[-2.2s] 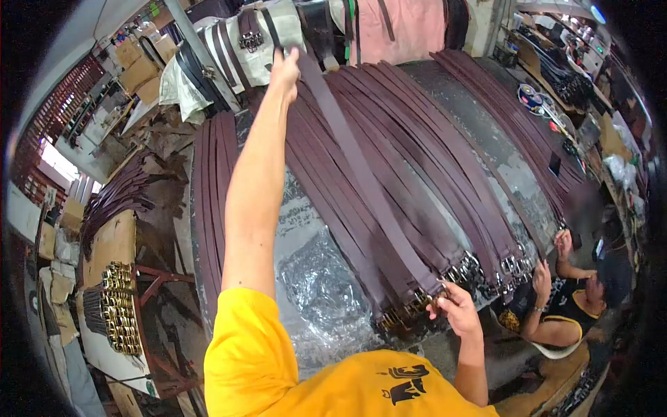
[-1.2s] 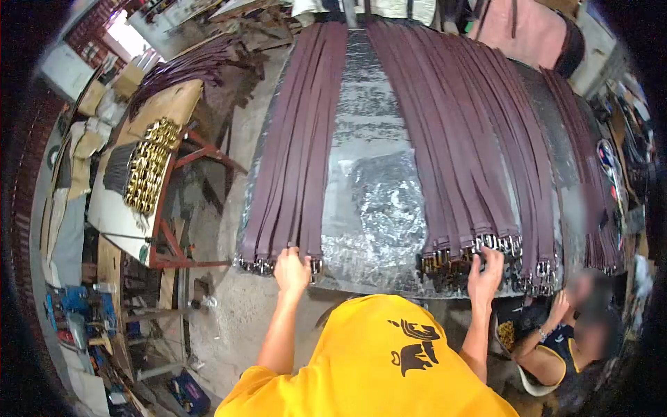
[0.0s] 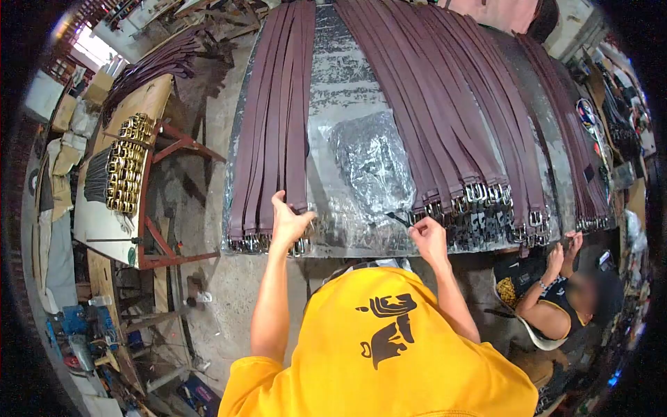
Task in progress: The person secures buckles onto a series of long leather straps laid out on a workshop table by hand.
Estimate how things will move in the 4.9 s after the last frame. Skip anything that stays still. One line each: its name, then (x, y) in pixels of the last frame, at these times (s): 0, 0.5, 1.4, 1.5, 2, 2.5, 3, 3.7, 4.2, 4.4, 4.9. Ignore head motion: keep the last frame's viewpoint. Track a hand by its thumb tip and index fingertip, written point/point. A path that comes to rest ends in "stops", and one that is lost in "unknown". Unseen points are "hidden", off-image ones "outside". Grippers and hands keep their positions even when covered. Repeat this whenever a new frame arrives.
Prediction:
brown leather belt with buckle: (299, 104) (301, 112) (333, 105) (335, 103) (334, 97) (336, 85) (340, 65) (344, 88) (419, 47) (446, 22) (463, 45)
small black plastic hang tag: (399, 220) (415, 251) (383, 215) (387, 213) (385, 198) hidden hidden hidden hidden hidden hidden
left hand: (311, 215)/(281, 193) (318, 204)/(310, 198) (370, 198)/(372, 198) (377, 196)/(377, 195) (380, 189)/(381, 188) (402, 189)/(397, 175) (420, 197)/(411, 164) (379, 127)/(402, 134) unknown
right hand: (414, 231)/(418, 229) (418, 234)/(417, 234) (383, 219)/(378, 219) (387, 217)/(381, 217) (394, 208)/(386, 208) (400, 211)/(391, 212) (424, 209)/(410, 199) (434, 212)/(425, 200) (512, 309)/(514, 291) (524, 287)/(521, 271) (509, 219)/(507, 202)

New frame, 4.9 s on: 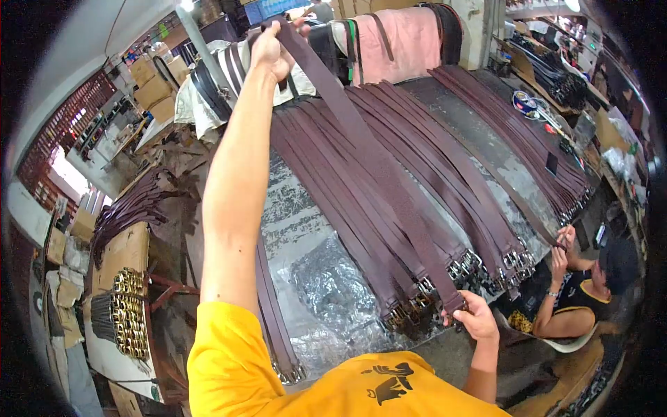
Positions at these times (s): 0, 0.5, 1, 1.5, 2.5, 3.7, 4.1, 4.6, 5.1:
brown leather belt with buckle: (365, 151) (397, 215) (361, 207) (362, 212) hidden hidden hidden hidden hidden
brown leather belt with buckle: hidden hidden (253, 265) (254, 277) (257, 278) (254, 266) (254, 264) (253, 265) (253, 257)
small black plastic hang tag: hidden hidden hidden hidden (363, 354) (325, 331) (321, 331) (327, 336) (344, 338)
left hand: (274, 23)/(297, 21) (302, 200)/(304, 201) (292, 362)/(281, 362) (304, 385)/(287, 379) (297, 362)/(297, 357) (316, 332)/(319, 331) (311, 326)/(309, 321) (329, 332)/(313, 318) (339, 327)/(331, 320)
right hand: (455, 314)/(449, 298) (474, 303)/(473, 291) (425, 266)/(426, 261) (360, 336)/(357, 327) (366, 347)/(363, 349) (332, 333)/(328, 331) (329, 335)/(329, 337) (332, 338)/(331, 343) (348, 340)/(342, 339)

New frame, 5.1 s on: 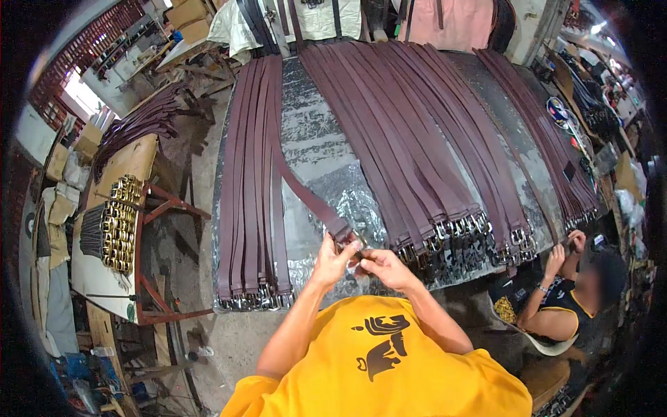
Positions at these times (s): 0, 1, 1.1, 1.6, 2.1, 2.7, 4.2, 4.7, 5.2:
brown leather belt with buckle: (278, 156) (399, 99) (421, 62) (388, 68) (402, 91) (406, 145) (384, 150) hidden hidden
brown leather belt with buckle: hidden hidden hidden hidden hidden (282, 144) (279, 181) (278, 167) (280, 167)
small black plastic hang tag: hidden hidden hidden hidden hidden hidden (359, 279) (344, 267) (338, 248)
left hand: (357, 243)/(349, 234) outside outside outside outside (322, 186)/(325, 184) (318, 282)/(308, 279) (327, 251)/(328, 247) (329, 247)/(328, 244)
right hand: (361, 261)/(354, 260) (508, 352)/(492, 351) (513, 345)/(495, 347) (466, 231)/(465, 210) (451, 223)/(451, 211) (460, 247)/(460, 235) (369, 287)/(372, 284) (351, 274)/(348, 268) (344, 253)/(340, 248)

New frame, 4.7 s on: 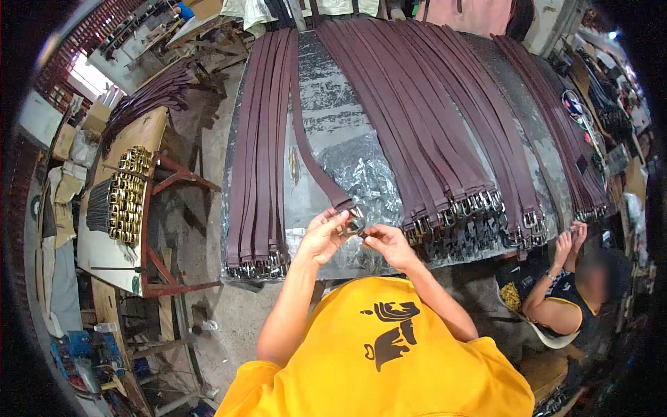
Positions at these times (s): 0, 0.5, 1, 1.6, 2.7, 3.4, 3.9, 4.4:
brown leather belt with buckle: (298, 125) (301, 124) (300, 118) (299, 117) (302, 116) (306, 107) (308, 96) (302, 98)
small black plastic hang tag: (360, 232) (356, 211) (355, 206) (357, 215) (366, 231) (365, 228) (374, 227) (368, 222)
left hand: (344, 213)/(345, 209) (347, 209)/(346, 206) (347, 204)/(336, 196) (348, 200)/(334, 187) (366, 221)/(342, 197) (365, 222)/(337, 194) (371, 222)/(349, 189) (365, 218)/(335, 189)
right hand: (367, 240)/(363, 234) (362, 216)/(357, 211) (359, 214)/(356, 212) (358, 219)/(359, 223) (370, 232)/(361, 230) (370, 229)/(361, 231) (379, 231)/(369, 232) (371, 224)/(365, 225)

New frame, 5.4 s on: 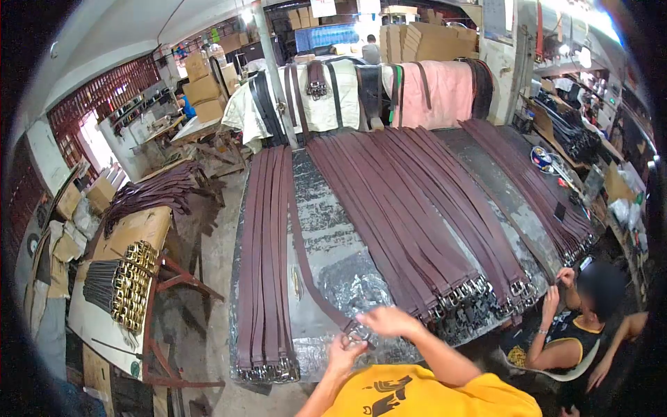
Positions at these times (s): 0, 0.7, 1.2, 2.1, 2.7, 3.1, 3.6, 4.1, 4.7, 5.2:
brown leather belt with buckle: (297, 235) (316, 227) (360, 181) (396, 212) (406, 229) (406, 229) hidden hidden hidden hidden
left hand: (364, 344)/(355, 332) (319, 240)/(331, 238) (302, 48)/(322, 52) (346, 110)/(341, 126) (321, 315)/(317, 312) (306, 354)/(295, 346) (278, 357)/(262, 349) (270, 351)/(255, 348) (276, 349)/(260, 339) (280, 348)/(263, 342)
right hand: (359, 318)/(374, 322) (395, 336)/(390, 337) (478, 363)/(468, 361) (462, 275)/(461, 264) (478, 297)/(484, 288) (400, 342)/(401, 338) (371, 329)/(372, 315) (369, 331)/(371, 327) (361, 325)/(372, 317) (373, 329)/(375, 316)

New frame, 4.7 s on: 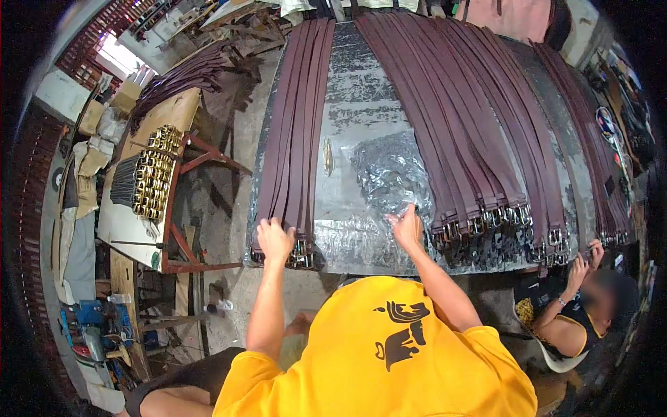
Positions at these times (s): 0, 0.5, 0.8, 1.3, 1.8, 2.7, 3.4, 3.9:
brown leather belt with buckle: (283, 125) (289, 122) (290, 126) (314, 133) (322, 131) (323, 120) stops
small black plastic hang tag: hidden (410, 218) (411, 215) (422, 229) (421, 228) (388, 209) (381, 200) (396, 218)
left hand: (293, 232)/(276, 219) (296, 230)/(279, 222) (303, 214)/(286, 205) (354, 224)/(349, 212) (370, 219)/(349, 200) (376, 194)/(376, 193) (374, 187)/(369, 178) (400, 205)/(376, 174)
right hand: (391, 217)/(405, 210) (403, 225)/(408, 209) (400, 219)/(415, 213) (426, 236)/(428, 238) (434, 241)/(431, 239) (391, 212)/(385, 212) (395, 210)/(391, 209) (403, 208)/(391, 219)

